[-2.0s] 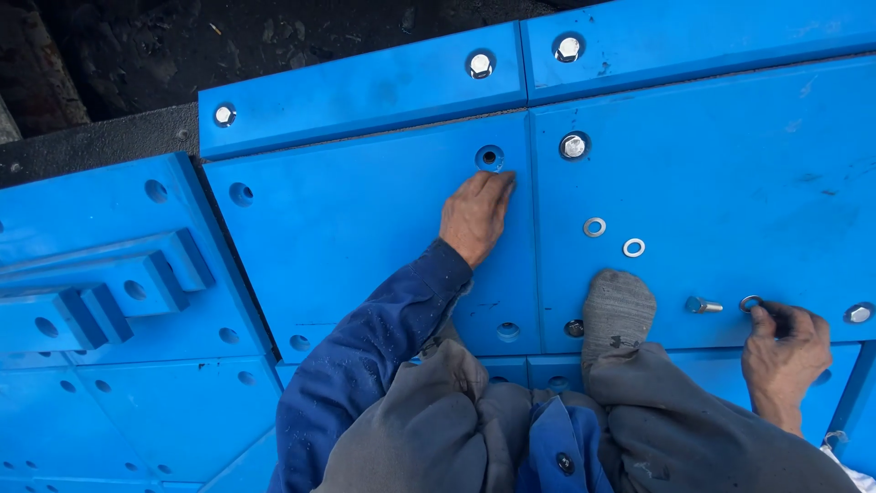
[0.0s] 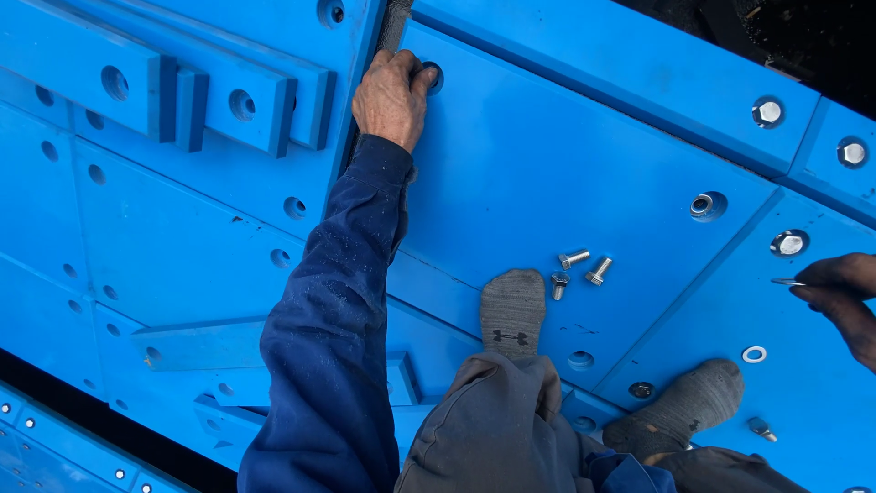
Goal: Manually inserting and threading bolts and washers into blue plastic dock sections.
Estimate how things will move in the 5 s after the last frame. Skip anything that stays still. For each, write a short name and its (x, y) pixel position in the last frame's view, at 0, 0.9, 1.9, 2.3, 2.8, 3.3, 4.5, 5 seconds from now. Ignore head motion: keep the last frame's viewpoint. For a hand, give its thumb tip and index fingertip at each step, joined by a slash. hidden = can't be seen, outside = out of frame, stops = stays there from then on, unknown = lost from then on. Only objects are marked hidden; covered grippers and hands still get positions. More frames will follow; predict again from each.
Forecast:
steel flat washer: hidden (519, 228) (358, 262) hidden hidden hidden (376, 255) (376, 255)
steel flat washer: (754, 355) (754, 355) (754, 355) (754, 355) (754, 353) (612, 347) (582, 360) (582, 360)
steel hex bolt: (600, 270) (600, 270) (600, 270) (600, 270) (600, 270) (600, 270) (682, 249) (710, 204)
left hand: (430, 74)/(413, 72) (437, 79)/(423, 77) (360, 267)/(360, 268) (382, 263)/(374, 254) (376, 258)/(363, 261) (374, 251)/(368, 256) (585, 271)/(581, 246) (580, 258)/(573, 239)

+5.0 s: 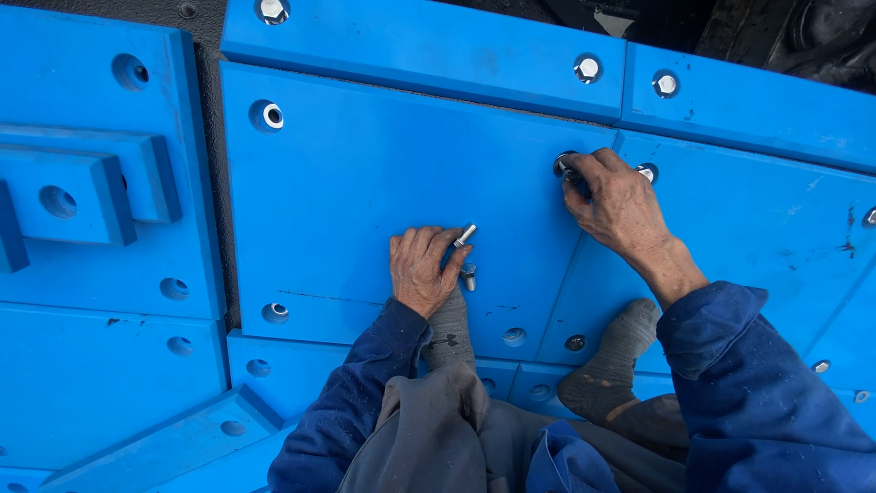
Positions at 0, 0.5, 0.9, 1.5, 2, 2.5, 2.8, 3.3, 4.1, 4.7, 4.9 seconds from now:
left hand: (471, 250)/(460, 234) (469, 249)/(459, 234) (467, 249)/(458, 234) (467, 250)/(458, 235) (276, 236)/(227, 235) (276, 234)/(230, 235) (274, 230)/(230, 233) (272, 230)/(230, 232) (269, 227)/(232, 231) (262, 226)/(234, 226) (259, 236)/(235, 236)
right hand: (566, 189)/(568, 166) (568, 181)/(566, 164) (563, 176)/(585, 169) (563, 180)/(579, 162) (560, 179)/(581, 168) (555, 178)/(576, 181) (558, 188)/(573, 168) (561, 181)/(575, 169) (574, 180)/(575, 169) (581, 185)/(566, 168) (579, 180)/(568, 167)

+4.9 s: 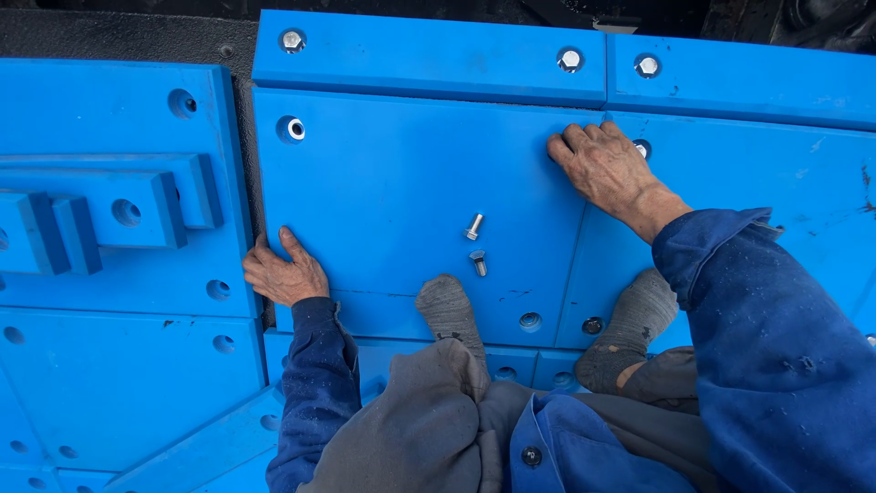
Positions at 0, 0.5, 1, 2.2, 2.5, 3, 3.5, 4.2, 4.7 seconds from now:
left hand: (286, 231)/(266, 235) (291, 161)/(253, 166) (277, 121)/(246, 120) (284, 126)/(253, 118) (283, 124)/(253, 117) (283, 114)/(252, 111) (278, 125)/(249, 122) (281, 123)/(251, 120) (274, 128)/(248, 125)
right hand: (572, 156)/(560, 145) (565, 158)/(570, 148) (569, 146)/(571, 137) (560, 155)/(577, 150) (574, 154)/(572, 150) (582, 152)/(568, 139) (563, 161)/(569, 145) (554, 155)/(573, 147) (470, 243)/(467, 213)

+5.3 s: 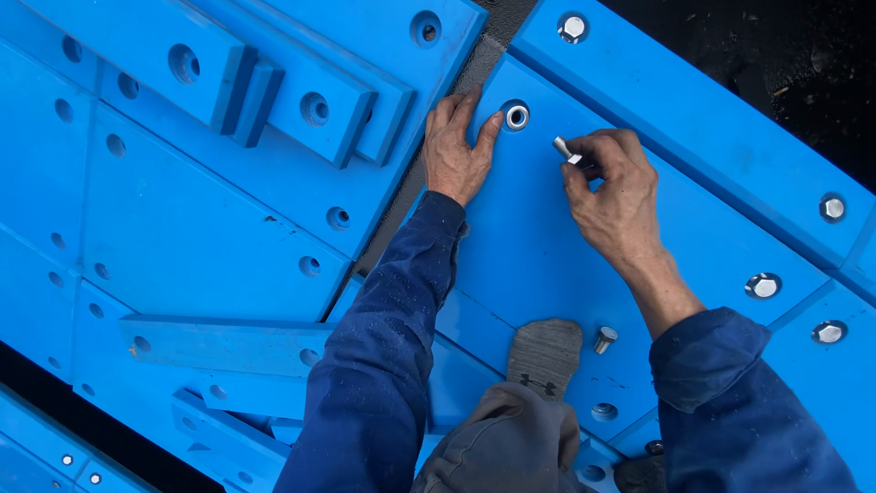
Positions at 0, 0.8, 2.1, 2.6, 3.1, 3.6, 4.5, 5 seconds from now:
steel hex bolt: (567, 151) (503, 111) (512, 117) stops
steel hex bolt: (604, 340) (604, 340) (604, 340) (604, 340) (604, 340) (604, 340) (450, 294) (398, 290)
left hand: (502, 118)/(477, 90) (485, 114)/(479, 94) (486, 112)/(480, 96) (486, 114)/(479, 97) (485, 115)/(479, 99) (477, 117)/(473, 99) (417, 320)/(363, 287) (414, 318)/(364, 289)
right hand: (566, 168)/(574, 151) (513, 125)/(502, 120) (511, 128)/(522, 115) (509, 131)/(514, 116) (507, 131)/(524, 115) (547, 206)/(561, 187) (442, 316)/(437, 297) (395, 303)/(385, 296)

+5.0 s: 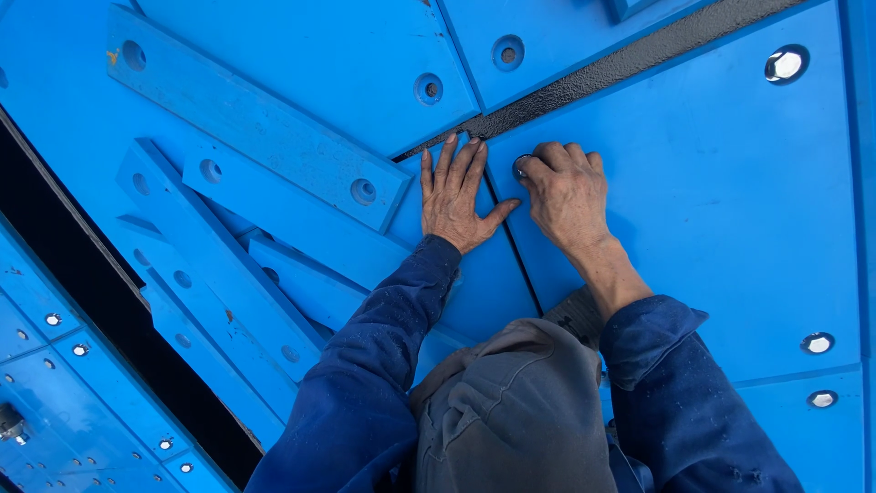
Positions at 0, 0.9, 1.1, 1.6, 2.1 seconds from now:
right hand: (525, 180)/(522, 165) (528, 175)/(532, 172) (520, 176)/(539, 176) (523, 176)/(532, 162) (522, 176)/(533, 166)

